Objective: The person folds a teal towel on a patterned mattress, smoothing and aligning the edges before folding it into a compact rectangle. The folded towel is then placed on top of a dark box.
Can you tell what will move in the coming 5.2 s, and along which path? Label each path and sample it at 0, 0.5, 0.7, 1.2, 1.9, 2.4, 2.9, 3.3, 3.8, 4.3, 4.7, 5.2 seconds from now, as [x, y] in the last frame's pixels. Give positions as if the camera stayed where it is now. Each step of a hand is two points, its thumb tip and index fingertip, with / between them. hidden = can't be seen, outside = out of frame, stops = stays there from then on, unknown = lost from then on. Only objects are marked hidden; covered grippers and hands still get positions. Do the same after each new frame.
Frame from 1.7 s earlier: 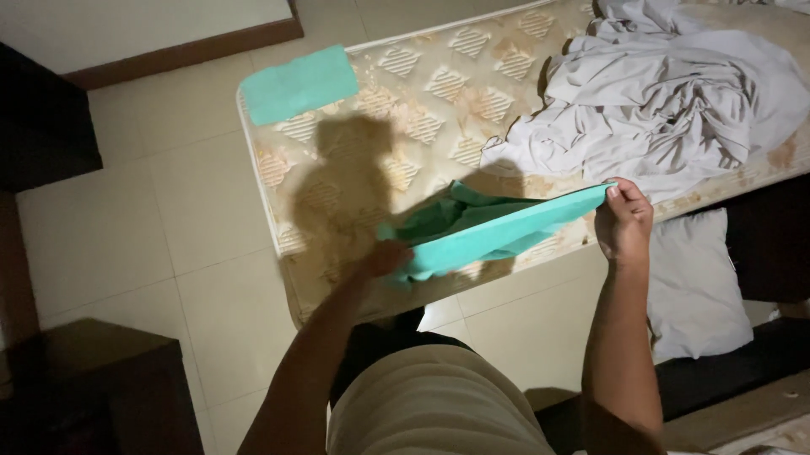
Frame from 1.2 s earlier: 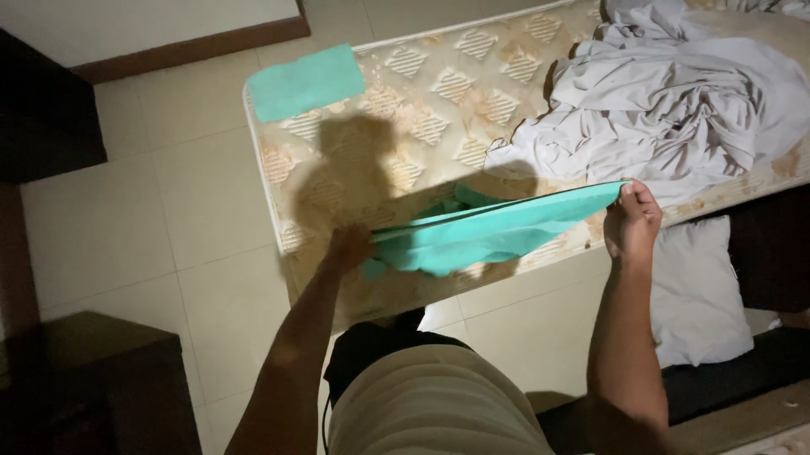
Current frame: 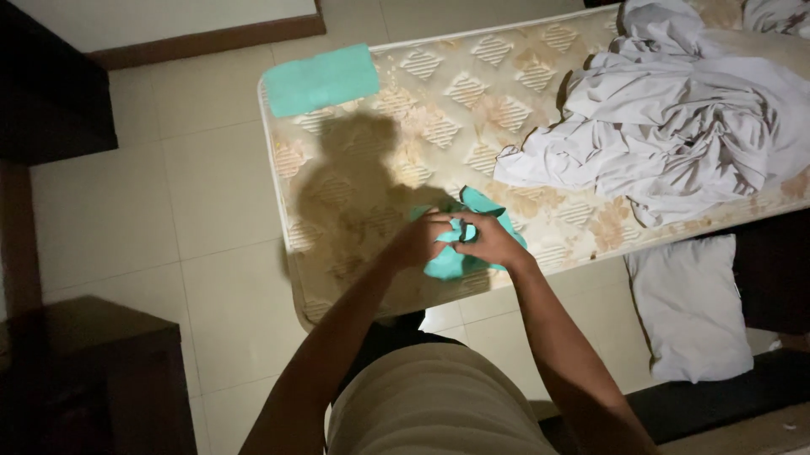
teal towel: [458, 250] [458, 246] [466, 245] [463, 243] [472, 233] [473, 234] [473, 236] [473, 236] [468, 231] [460, 218] [450, 217] [478, 175]
left hand: [448, 241]/[446, 239] [452, 239]/[454, 226] [457, 241]/[463, 220] [456, 251]/[455, 221] [464, 251]/[457, 226] [458, 249]/[454, 238] [442, 229]/[442, 222] [440, 229]/[434, 224] [410, 194]/[408, 190] [308, 157]/[307, 151] [301, 148]/[306, 136] [333, 80]/[330, 89]
right hand: [456, 248]/[451, 218] [469, 230]/[466, 225] [471, 233]/[468, 226] [478, 237]/[473, 232] [497, 233]/[493, 230] [500, 227]/[494, 224] [508, 226]/[503, 219] [505, 226]/[499, 220] [530, 214]/[526, 218] [604, 220]/[606, 222] [592, 237]/[589, 229] [646, 164]/[648, 164]

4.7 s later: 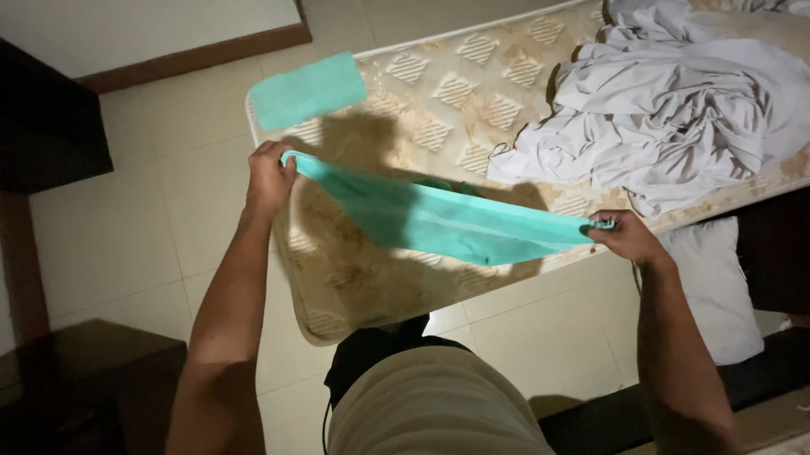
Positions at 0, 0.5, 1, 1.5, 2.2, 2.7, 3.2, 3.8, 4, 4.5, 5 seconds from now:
teal towel: [443, 221] [469, 177] [496, 133] [488, 136] [454, 184] [459, 188] [464, 204] [461, 205] [456, 206] [442, 223] [446, 230]
left hand: [290, 160]/[294, 148] [317, 90]/[315, 99] [345, 38]/[343, 25] [336, 131]/[334, 119] [325, 238]/[328, 239] [327, 248]/[332, 244] [323, 258]/[324, 265] [335, 209]/[336, 216] [337, 193]/[334, 199] [345, 148]/[349, 139] [352, 138]/[352, 140]
right hand: [590, 233]/[586, 225] [641, 155]/[643, 156] [694, 117]/[699, 114] [660, 174]/[652, 172] [573, 261]/[576, 260] [568, 292]/[565, 290] [575, 310]/[568, 300] [587, 284]/[585, 278] [587, 261]/[585, 259] [577, 214]/[580, 212] [575, 218]/[578, 217]

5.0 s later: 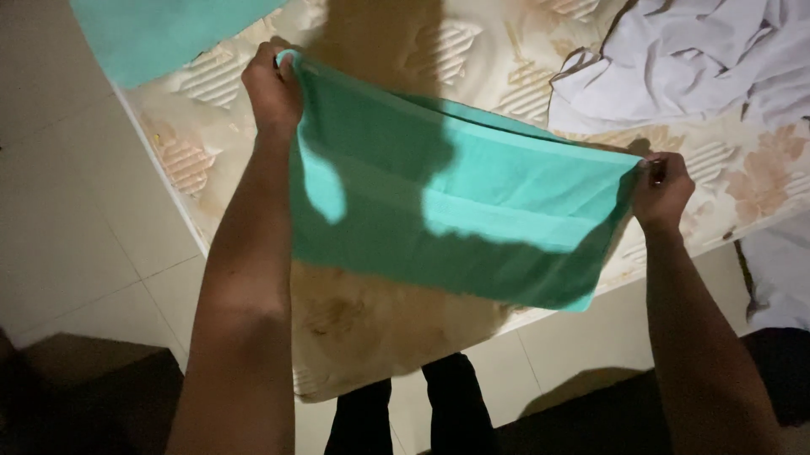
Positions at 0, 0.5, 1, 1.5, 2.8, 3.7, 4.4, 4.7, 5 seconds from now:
teal towel: [449, 196] [449, 198] [448, 188] [458, 197] [472, 295] [479, 256] [461, 228] [466, 223] [459, 217]
left hand: [291, 55]/[293, 58] [320, 112]/[313, 89] [286, 98]/[278, 99] [332, 80]/[342, 54] [252, 298]/[262, 293] [315, 131]/[313, 120] [302, 273]/[285, 232] [281, 284]/[278, 272] [287, 275]/[272, 274]
right hand: [644, 165]/[649, 163] [621, 177]/[625, 166] [638, 176]/[657, 173] [637, 185]/[651, 178] [664, 394]/[647, 383] [673, 239]/[684, 234] [594, 311]/[604, 319] [625, 313]/[631, 322] [617, 312]/[619, 314]

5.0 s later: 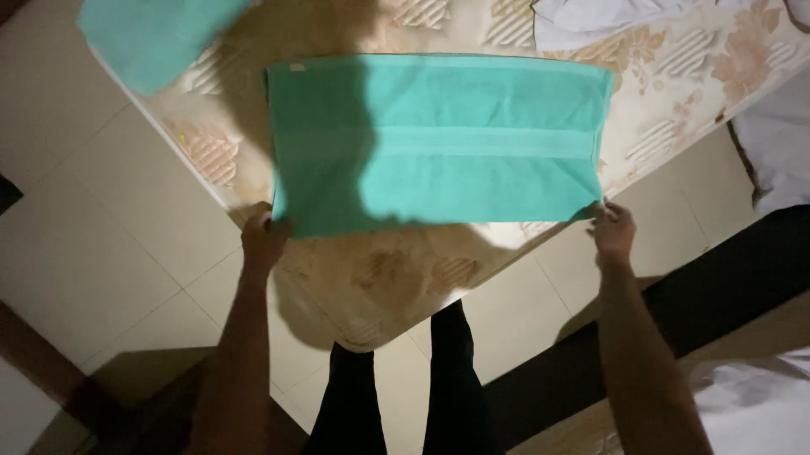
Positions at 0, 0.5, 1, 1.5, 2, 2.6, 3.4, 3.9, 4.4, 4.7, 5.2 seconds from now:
teal towel: [437, 143] [441, 142] [441, 136] [429, 120] [429, 126] [385, 131] [383, 140] [382, 138] [383, 143] [382, 137] [395, 134]
left hand: [296, 221]/[284, 226] [286, 217]/[280, 224] [318, 216]/[318, 210] [363, 205]/[360, 206] [365, 203]/[356, 198] [342, 205]/[329, 204] [335, 102]/[326, 127] [331, 110]/[322, 126] [307, 92]/[314, 105] [299, 90]/[301, 91] [342, 207]/[338, 211]
right hand: [599, 204]/[603, 207] [601, 191]/[603, 195] [548, 160]/[561, 143] [362, 178]/[355, 150] [420, 207]/[420, 177] [460, 195]/[460, 180] [426, 132]/[426, 106] [418, 106]/[421, 86] [443, 75]/[447, 69] [447, 65]/[454, 50] [459, 187]/[472, 191]

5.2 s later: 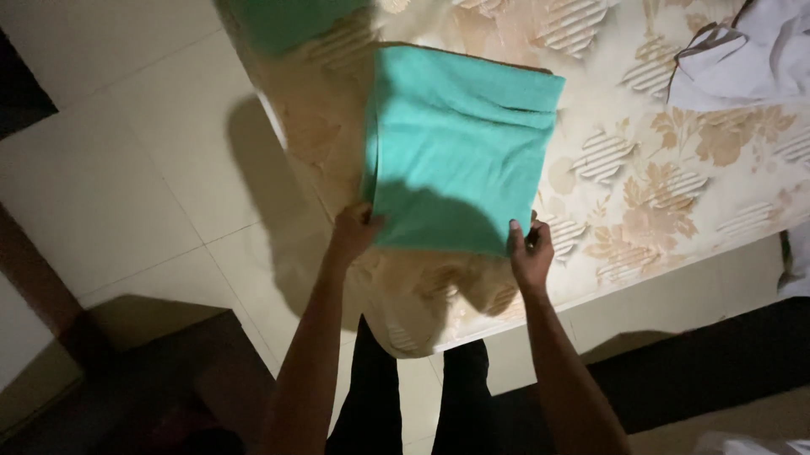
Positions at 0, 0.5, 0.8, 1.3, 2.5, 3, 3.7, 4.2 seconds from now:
teal towel: [458, 152] [462, 148] [469, 153] [460, 157] [462, 173] [466, 177] [460, 199] [455, 190]
left hand: [386, 219]/[378, 220] [399, 226]/[372, 209] [400, 220]/[386, 221] [449, 165]/[438, 142] [379, 243]/[398, 230] [384, 241]/[394, 231] [390, 191]/[378, 190] [386, 140]/[379, 153]
right hand: [513, 223]/[525, 229] [512, 227]/[521, 231] [532, 235]/[531, 249] [483, 163]/[501, 133] [502, 282]/[500, 238] [509, 281]/[509, 251] [529, 228]/[534, 217] [540, 181]/[546, 193]

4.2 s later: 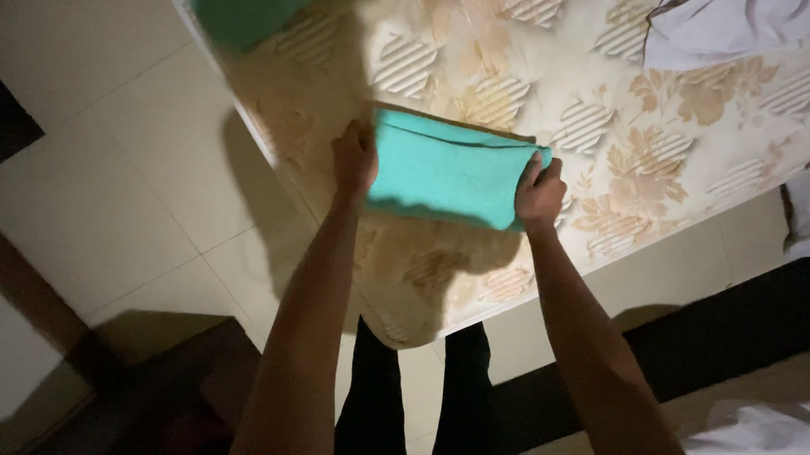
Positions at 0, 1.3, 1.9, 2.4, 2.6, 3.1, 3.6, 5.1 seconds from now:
teal towel: [449, 171] [456, 172] [455, 170] [457, 170] [465, 177] [459, 176] [462, 182] [471, 183]
left hand: [374, 125]/[369, 139] [413, 143]/[407, 129] [410, 148]/[392, 129] [425, 127]/[411, 108] [479, 198]/[482, 169] [425, 167]/[414, 132] [412, 155]/[383, 152] [405, 131]/[382, 163]
right hand: [536, 155]/[542, 168] [522, 162]/[534, 159] [533, 181]/[541, 181] [518, 157]/[539, 135] [475, 197]/[481, 160] [501, 179]/[536, 149] [508, 177]/[529, 189] [405, 200]/[411, 162]

